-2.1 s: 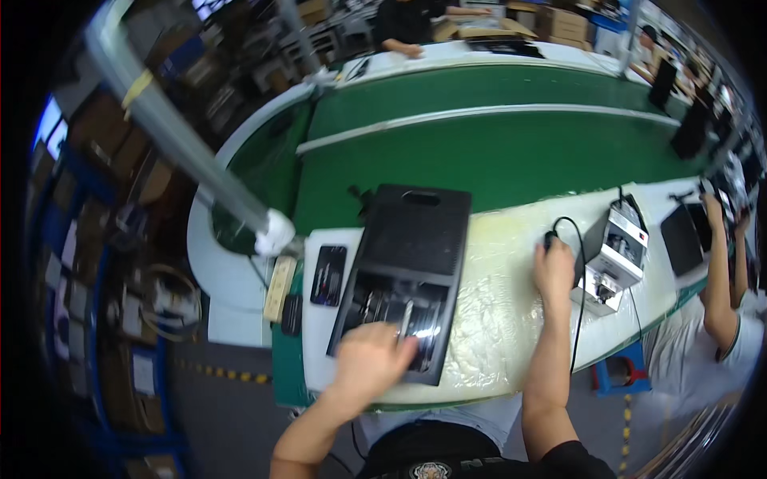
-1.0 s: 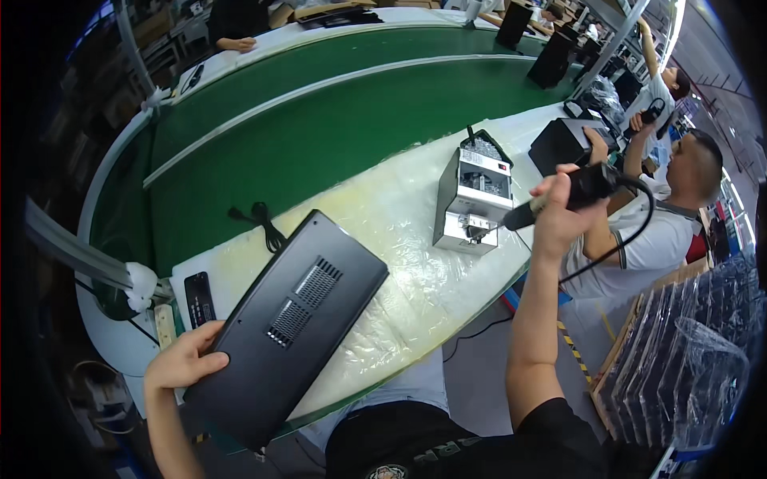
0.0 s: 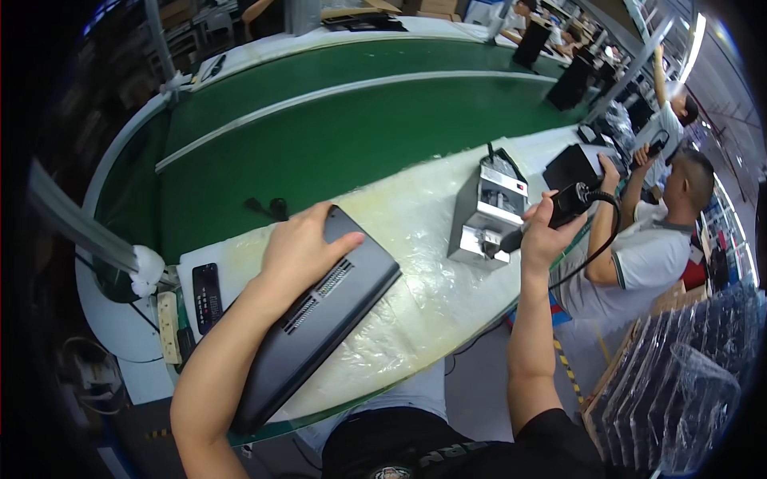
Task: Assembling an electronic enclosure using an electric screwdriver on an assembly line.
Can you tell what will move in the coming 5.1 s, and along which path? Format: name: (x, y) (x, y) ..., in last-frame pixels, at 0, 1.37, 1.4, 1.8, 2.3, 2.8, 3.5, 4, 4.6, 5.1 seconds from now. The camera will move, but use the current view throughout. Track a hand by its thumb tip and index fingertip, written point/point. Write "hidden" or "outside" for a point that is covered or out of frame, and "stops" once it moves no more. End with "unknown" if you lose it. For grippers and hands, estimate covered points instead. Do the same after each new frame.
black electronic enclosure: (314, 314) (304, 321) (303, 321) (305, 313) (298, 314) (291, 334) (291, 338) (292, 333) (295, 307) (273, 308)
black corded electric screwdriver: (549, 216) (353, 92) (351, 92) (546, 169) (545, 208) (188, 209) (158, 218) (168, 212) (554, 234) (547, 212)
left hand: (359, 239)/(330, 205) (367, 240)/(336, 213) (366, 240)/(335, 212) (300, 283)/(276, 251) (275, 302)/(250, 279) (284, 301)/(256, 285) (286, 298)/(264, 285) (286, 301)/(257, 294) (178, 344)/(201, 343) (210, 194)/(211, 199)
right hand: (549, 198)/(561, 195) (310, 88)/(363, 40) (308, 88)/(359, 40) (545, 138)/(562, 134) (534, 194)/(555, 188) (149, 219)/(205, 60) (139, 248)/(144, 175) (139, 249)/(154, 145) (566, 206)/(588, 186) (537, 193)/(567, 187)

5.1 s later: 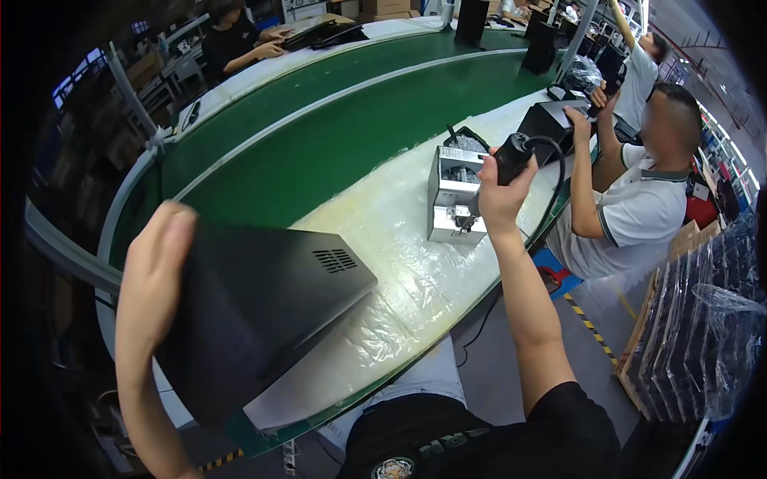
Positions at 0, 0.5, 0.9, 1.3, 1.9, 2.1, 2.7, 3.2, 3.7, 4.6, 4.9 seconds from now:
black electronic enclosure: (258, 305) (304, 249) (309, 248) (311, 247) (309, 249) (302, 241) (321, 249) (334, 247) (336, 258) (338, 262) (337, 239)
black corded electric screwdriver: (501, 174) (517, 23) outside outside outside (522, 43) (501, 174) (495, 126) (287, 99) (263, 121) (377, 89)
left hand: (186, 217)/(191, 224) (345, 171)/(313, 148) (349, 175)/(318, 149) (351, 172)/(321, 148) (346, 167)/(327, 152) (174, 145)/(223, 162) (236, 178)/(254, 226) (325, 196)/(316, 187) (325, 232)/(304, 222) (326, 232)/(301, 224) (308, 248)/(295, 228)
right hand: (485, 158)/(515, 144) outside unknown

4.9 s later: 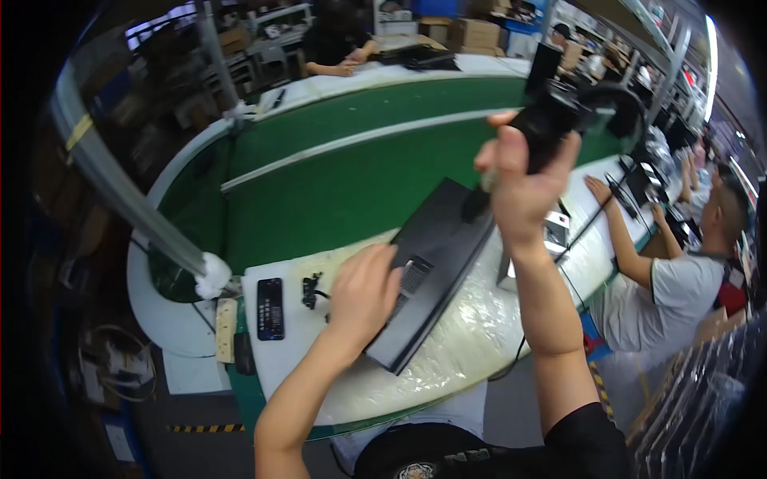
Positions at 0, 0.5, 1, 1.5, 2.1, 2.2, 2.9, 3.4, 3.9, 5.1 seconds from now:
black electronic enclosure: (429, 269) (420, 274) (417, 275) (405, 280) (392, 323) (391, 322) (395, 296) (419, 275) (398, 282) (384, 330)
black corded electric screwdriver: (525, 150) (578, 243) (579, 240) (536, 225) (334, 213) (329, 212) (451, 197) (575, 250) (519, 258) (306, 236)
left hand: (400, 271)/(391, 249) (346, 326)/(326, 307) (342, 322)/(332, 304) (353, 324)/(338, 308) (359, 323)/(342, 308) (359, 323)/(342, 308) (355, 321)/(340, 304) (342, 324)/(333, 305) (355, 324)/(338, 306) (351, 324)/(342, 305)
right hand: (513, 124)/(529, 116) (574, 228)/(596, 220) (573, 226)/(598, 218) (565, 202)/(563, 129) (288, 246)/(322, 148) (285, 248)/(318, 152) (438, 195)/(466, 105) (569, 235)/(590, 233) (557, 264)/(571, 161) (270, 266)/(297, 174)

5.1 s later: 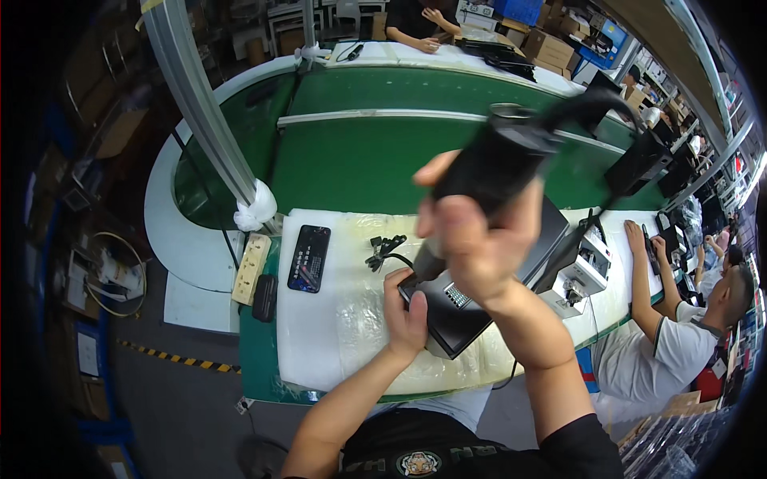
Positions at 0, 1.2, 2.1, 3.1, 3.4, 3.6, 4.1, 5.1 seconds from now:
black electronic enclosure: (465, 309) (540, 132) (565, 111) stops
black corded electric screwdriver: (479, 189) (511, 335) (521, 308) (527, 269) stops
left hand: (420, 294)/(410, 273) (484, 116)/(491, 116) (412, 257)/(421, 255) (414, 253)/(419, 247) (406, 250)/(410, 248) (405, 245)/(410, 246) (416, 240)/(423, 243) (413, 240)/(420, 243)
right hand: (440, 208)/(498, 124) (517, 315)/(498, 307) (513, 287)/(516, 280) (399, 240)/(399, 234) (413, 233)/(410, 226) (405, 234)/(397, 231) (416, 234)/(409, 232) (417, 233)/(409, 232)

